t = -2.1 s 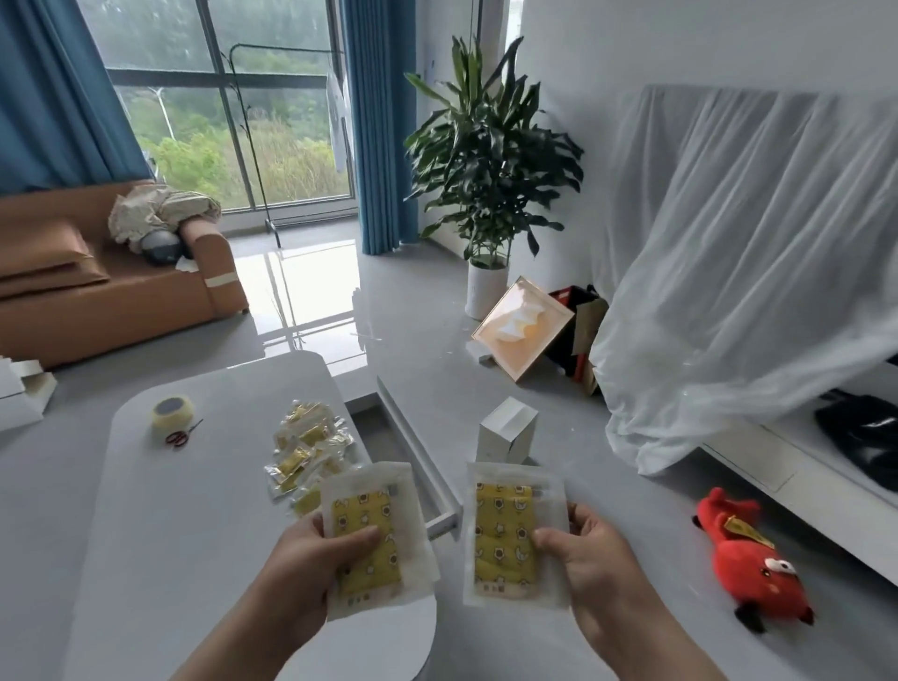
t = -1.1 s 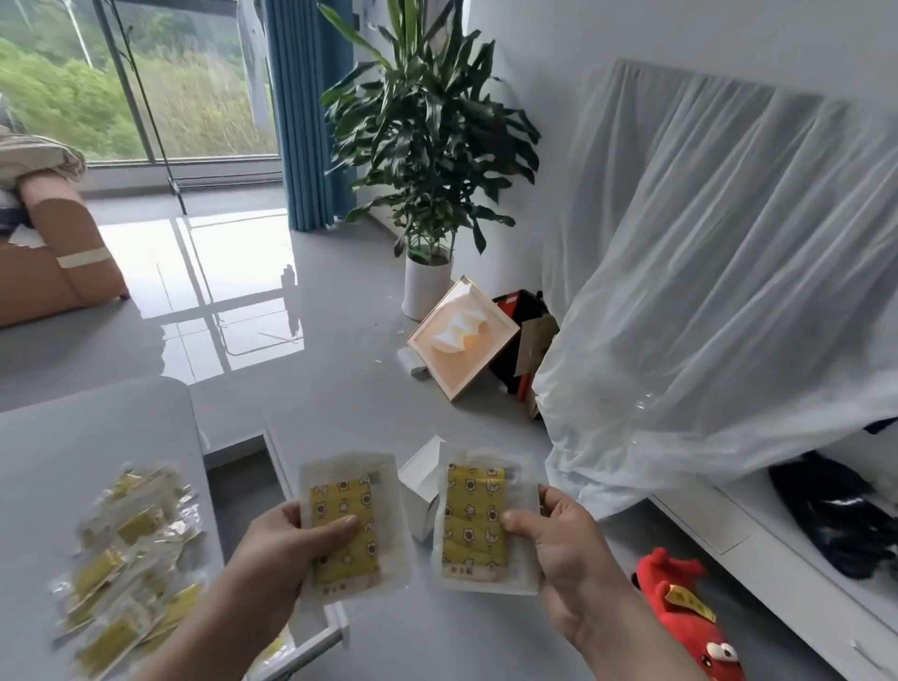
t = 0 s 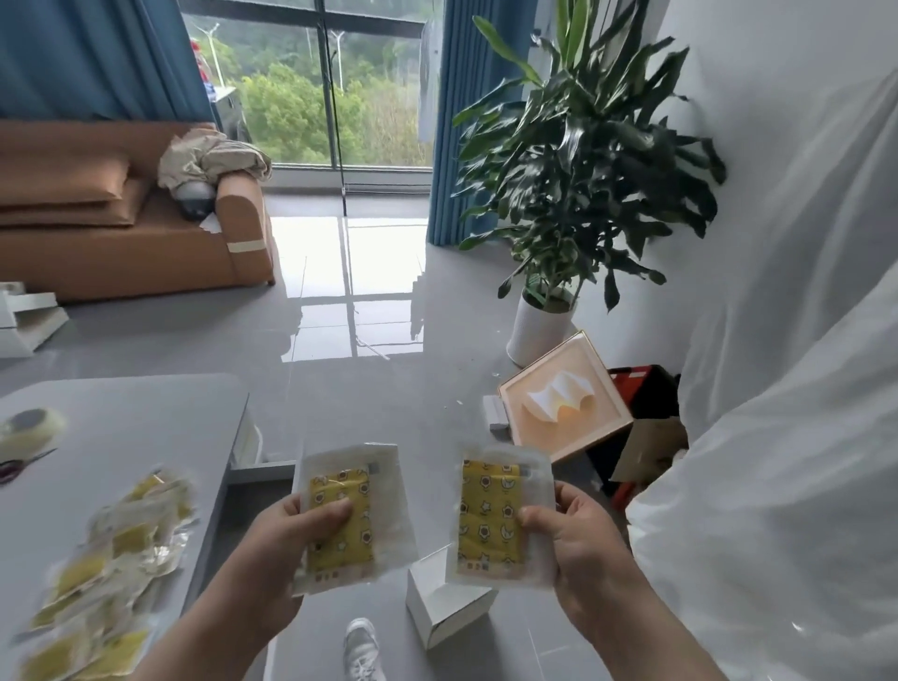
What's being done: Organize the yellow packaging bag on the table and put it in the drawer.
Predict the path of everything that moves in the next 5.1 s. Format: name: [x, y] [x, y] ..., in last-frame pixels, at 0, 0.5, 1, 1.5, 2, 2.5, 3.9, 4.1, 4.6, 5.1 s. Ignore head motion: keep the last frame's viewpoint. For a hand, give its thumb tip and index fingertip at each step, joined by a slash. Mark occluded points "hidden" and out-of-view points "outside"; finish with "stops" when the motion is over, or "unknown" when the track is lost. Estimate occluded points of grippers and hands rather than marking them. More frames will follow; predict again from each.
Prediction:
stack of yellow packets: [347, 520] [278, 349] [181, 337] [55, 388] [67, 439] [101, 560] [133, 606] [161, 602] [225, 612] [216, 622]
stack of yellow packets: [498, 518] [377, 340] [281, 303] [164, 324] [147, 378] [148, 509] [168, 543] [184, 538] [241, 551] [228, 572]
left hand: [351, 513]/[360, 505] [282, 348]/[290, 349] [184, 332]/[197, 335] [52, 381]/[55, 383] [63, 430]/[59, 438] [98, 553]/[95, 556] [134, 602]/[121, 601] [165, 597]/[151, 598] [231, 605]/[219, 615] [213, 617]/[205, 629]
right hand: [518, 521]/[508, 495] [391, 345]/[383, 330] [297, 304]/[286, 296] [181, 319]/[165, 315] [159, 370]/[145, 370] [155, 501]/[139, 505] [172, 534]/[160, 537] [188, 529]/[176, 531] [244, 540]/[235, 544] [233, 562]/[223, 563]

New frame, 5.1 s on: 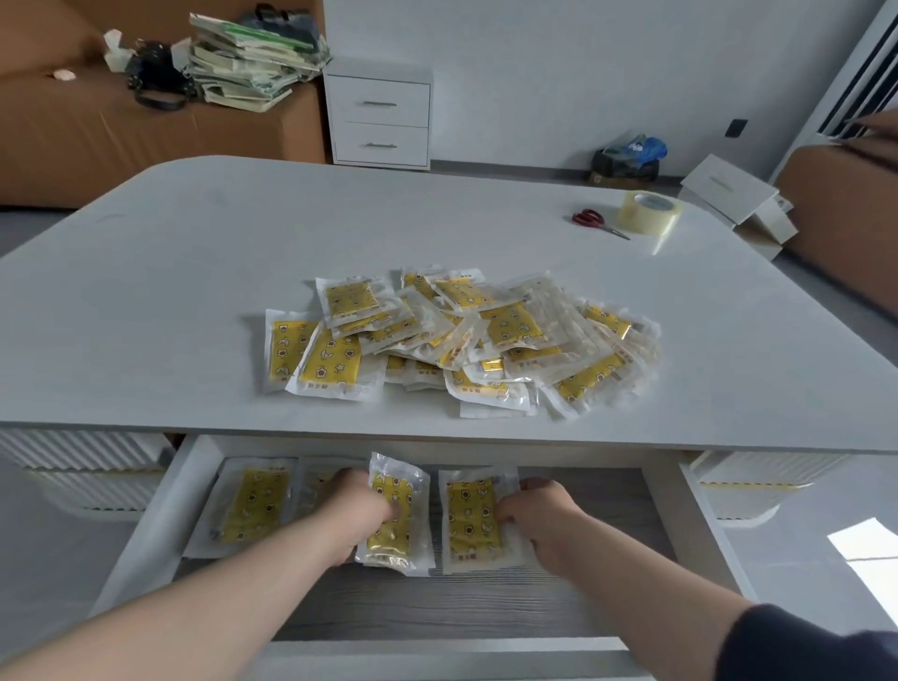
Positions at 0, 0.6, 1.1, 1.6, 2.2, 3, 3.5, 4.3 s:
stack of yellow packets: [394, 517] [391, 517] [395, 523] [394, 521] [391, 498] stops
stack of yellow packets: [477, 518] [465, 514] [461, 519] [461, 519] [461, 499] [461, 499] hidden hidden
left hand: [400, 510]/[387, 500] [398, 486]/[376, 441] [394, 561]/[416, 476] [412, 552]/[418, 470] [410, 465]/[406, 476] [365, 280]/[334, 304] [378, 310]/[342, 305] [384, 306]/[341, 299]
right hand: [493, 523]/[494, 502] [493, 497]/[504, 491] [463, 568]/[455, 484] [466, 563]/[453, 481] [491, 439]/[488, 449] [493, 318]/[484, 305] [532, 295]/[535, 302] [515, 314]/[530, 312]

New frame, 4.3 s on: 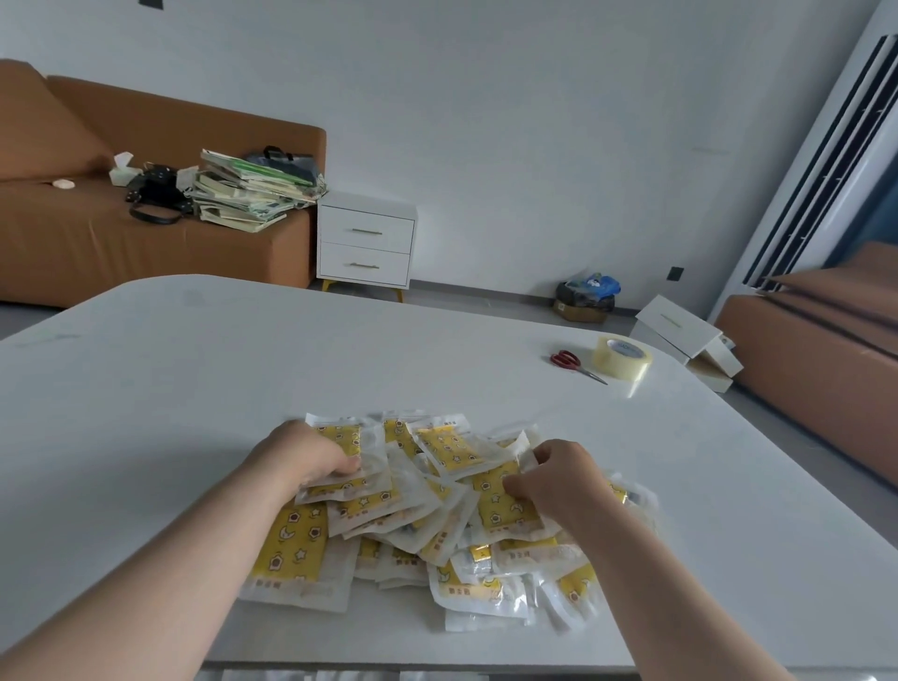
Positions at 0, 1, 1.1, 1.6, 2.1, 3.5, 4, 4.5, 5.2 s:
bunch of yellow packets: [341, 447] [354, 445] [355, 445] [353, 431] [354, 427] outside outside outside outside
bunch of yellow packets: [504, 496] [478, 429] [471, 435] [455, 440] [446, 438] outside outside outside outside
left hand: [360, 464]/[312, 450] [359, 476]/[330, 456] [361, 474]/[326, 452] [350, 463]/[334, 450] [346, 435]/[329, 431] outside outside outside/[470, 655] outside
right hand: [507, 482]/[522, 478] [474, 425]/[493, 417] [469, 422]/[492, 418] [427, 442]/[464, 434] [429, 434]/[456, 433] outside outside outside outside

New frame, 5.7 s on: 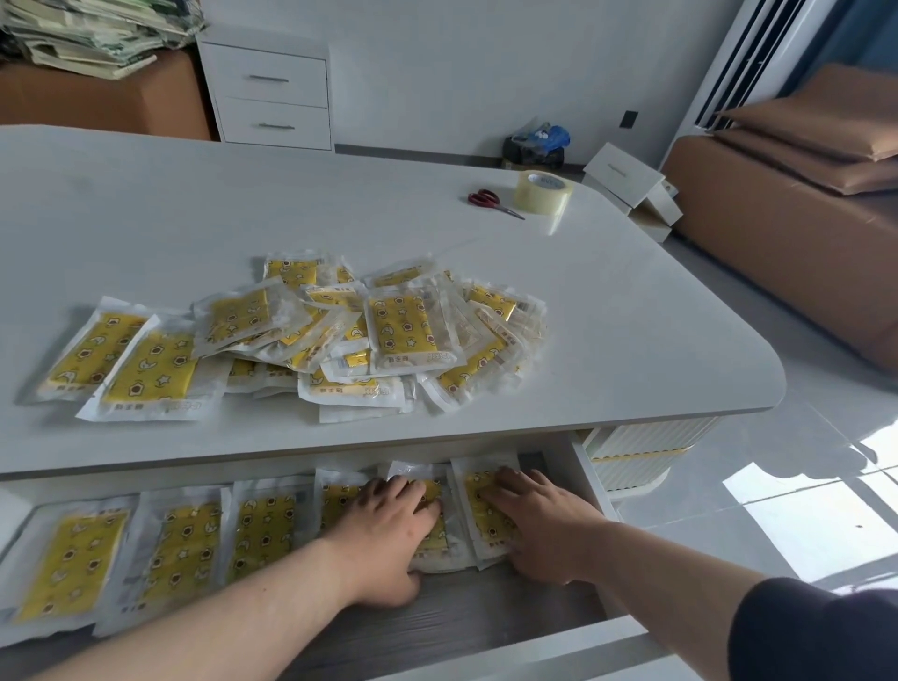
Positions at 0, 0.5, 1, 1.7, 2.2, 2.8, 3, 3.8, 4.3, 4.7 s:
bunch of yellow packets: [429, 520] [428, 518] [429, 518] [431, 518] [424, 494] stops
pair of yellow packets: [132, 362] [132, 362] [132, 362] [132, 362] [132, 362] [132, 362] [132, 362] [118, 352] [85, 358] [104, 358]
left hand: [421, 566]/[439, 487] [433, 539]/[430, 487] [434, 538]/[430, 482] [433, 536]/[424, 498] [436, 530]/[428, 502] [113, 331]/[103, 330] [128, 342]/[96, 364] [121, 347]/[102, 348] [98, 345]/[65, 353] [91, 354]/[59, 338]
right hand: [509, 547]/[477, 483] [494, 523]/[481, 478] [494, 524]/[484, 480] [496, 519]/[483, 478] [492, 509]/[469, 489] [370, 355]/[358, 350] [327, 308]/[318, 308] [269, 286]/[256, 288] [272, 272]/[268, 279] [223, 291]/[278, 304]

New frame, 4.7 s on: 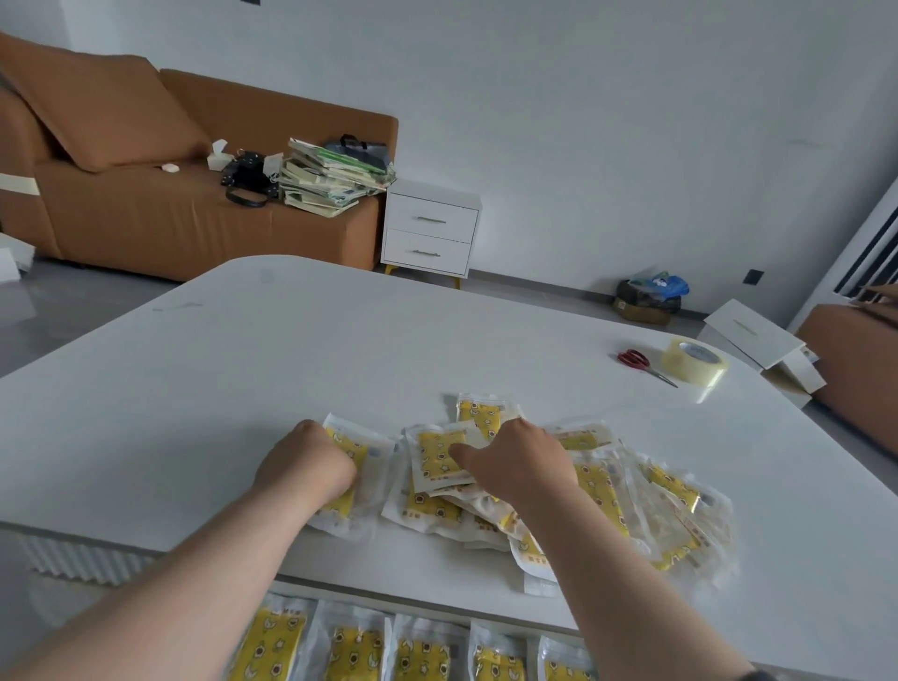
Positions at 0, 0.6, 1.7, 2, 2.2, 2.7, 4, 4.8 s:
pair of yellow packets: [347, 475] [344, 475] [339, 464] [339, 463] [339, 463] [326, 468] outside outside
bunch of yellow packets: [443, 452] [431, 461] [441, 445] [448, 447] [453, 444] [490, 463] outside outside
left hand: [341, 471]/[319, 450] [356, 481]/[341, 471] [355, 468]/[350, 456] [354, 468]/[351, 457] [353, 466]/[352, 458] [341, 469]/[334, 451] outside outside
right hand: [456, 441]/[501, 464] [460, 473]/[476, 458] [455, 444]/[467, 447] [471, 441]/[480, 412] [480, 439]/[486, 409] [526, 455]/[524, 423] outside outside

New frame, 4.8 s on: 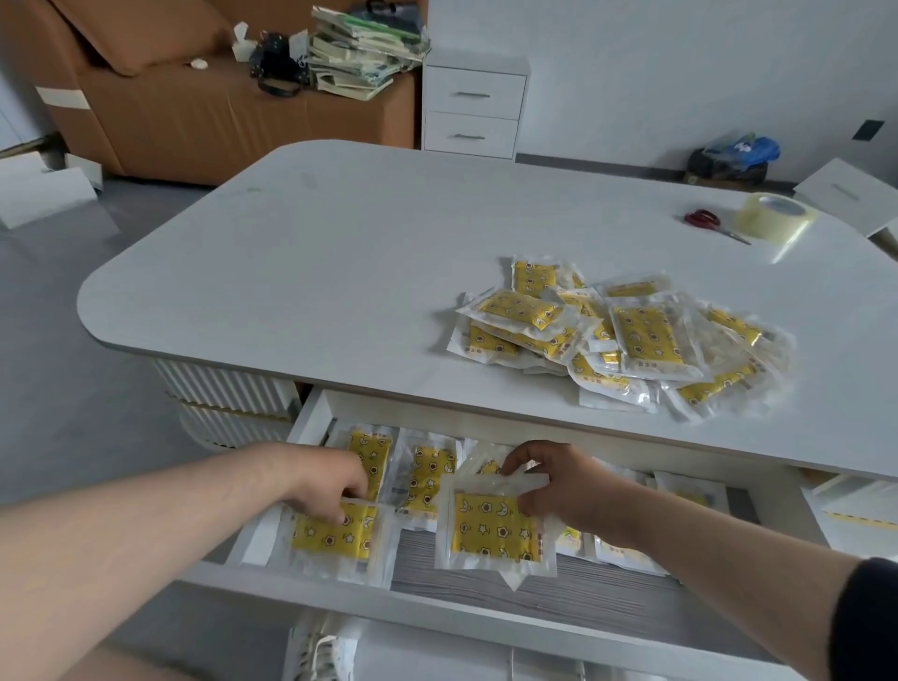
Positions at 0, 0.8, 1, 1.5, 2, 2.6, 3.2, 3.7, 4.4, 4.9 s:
bunch of yellow packets: [495, 527] [466, 565] [467, 568] [470, 567] [459, 566] [448, 569] stops
left hand: [346, 521]/[351, 520] [334, 524]/[340, 510] [335, 525]/[339, 511] [339, 524]/[348, 512] [342, 526]/[355, 512] [350, 523]/[359, 513] [352, 532]/[356, 510] [333, 574]/[355, 521] [348, 554]/[345, 530] [367, 521]/[365, 512]
right hand: [523, 512]/[501, 481] [501, 547]/[446, 507] [485, 552]/[454, 513] [482, 526]/[458, 522] [468, 531]/[445, 516] [459, 534]/[447, 523] [440, 565]/[436, 508] [457, 584]/[427, 523] [452, 577]/[429, 535] [456, 547]/[437, 517]

